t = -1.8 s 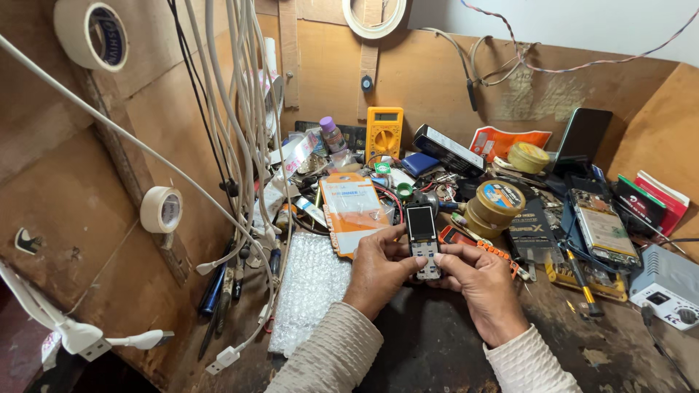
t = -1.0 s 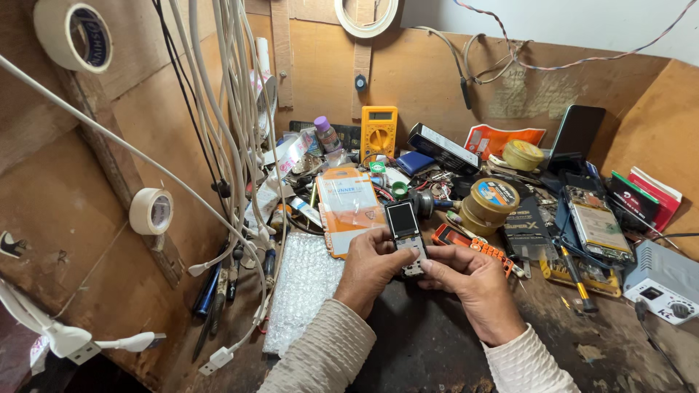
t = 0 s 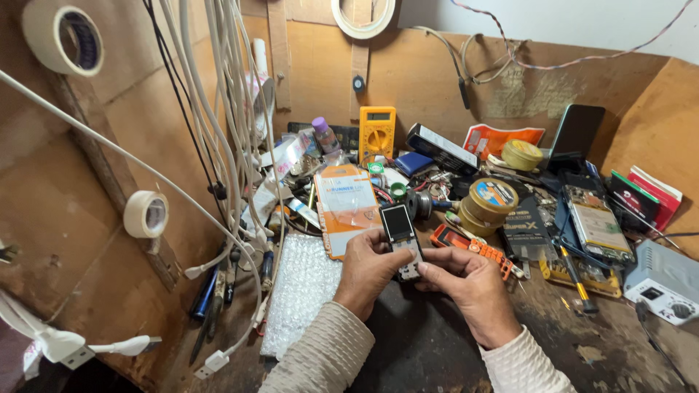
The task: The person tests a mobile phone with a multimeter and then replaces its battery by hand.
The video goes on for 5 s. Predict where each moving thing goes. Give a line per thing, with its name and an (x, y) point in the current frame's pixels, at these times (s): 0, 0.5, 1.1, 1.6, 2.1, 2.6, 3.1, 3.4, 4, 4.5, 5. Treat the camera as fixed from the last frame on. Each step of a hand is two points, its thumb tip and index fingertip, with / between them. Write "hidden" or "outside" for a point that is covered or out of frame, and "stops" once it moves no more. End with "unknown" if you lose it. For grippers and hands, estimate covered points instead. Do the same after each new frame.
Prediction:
left hand: (410, 253)/(406, 242) (414, 252)/(412, 243) (414, 254)/(411, 244) (411, 253)/(409, 243) (412, 253)/(413, 244) (412, 259)/(411, 249) (409, 260)/(409, 249) (413, 261)/(413, 248) (413, 264)/(408, 244) (413, 262)/(404, 242) (404, 246)/(390, 224)
right hand: (426, 267)/(419, 255) (429, 269)/(421, 258) (426, 269)/(420, 257) (425, 268)/(418, 256) (425, 269)/(420, 256) (424, 273)/(419, 260) (420, 277)/(417, 264) (424, 279)/(421, 265) (426, 278)/(423, 270) (426, 275)/(422, 268) (417, 260)/(416, 253)

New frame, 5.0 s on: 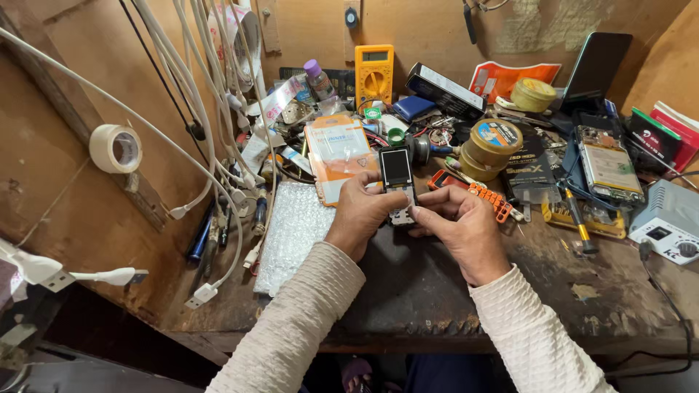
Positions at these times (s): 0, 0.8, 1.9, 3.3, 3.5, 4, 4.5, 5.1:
left hand: (405, 197)/(394, 177) (404, 198)/(390, 176) (404, 199)/(396, 177) (400, 186)/(391, 178) (410, 196)/(382, 162) (411, 204)/(401, 164) (412, 207)/(400, 165) (415, 211)/(388, 151)
right hand: (417, 211)/(417, 204) (415, 212)/(415, 205) (416, 210)/(415, 199) (437, 198)/(436, 192) (432, 203)/(431, 193) (427, 207)/(421, 200) (432, 206)/(426, 201) (433, 210)/(426, 204)

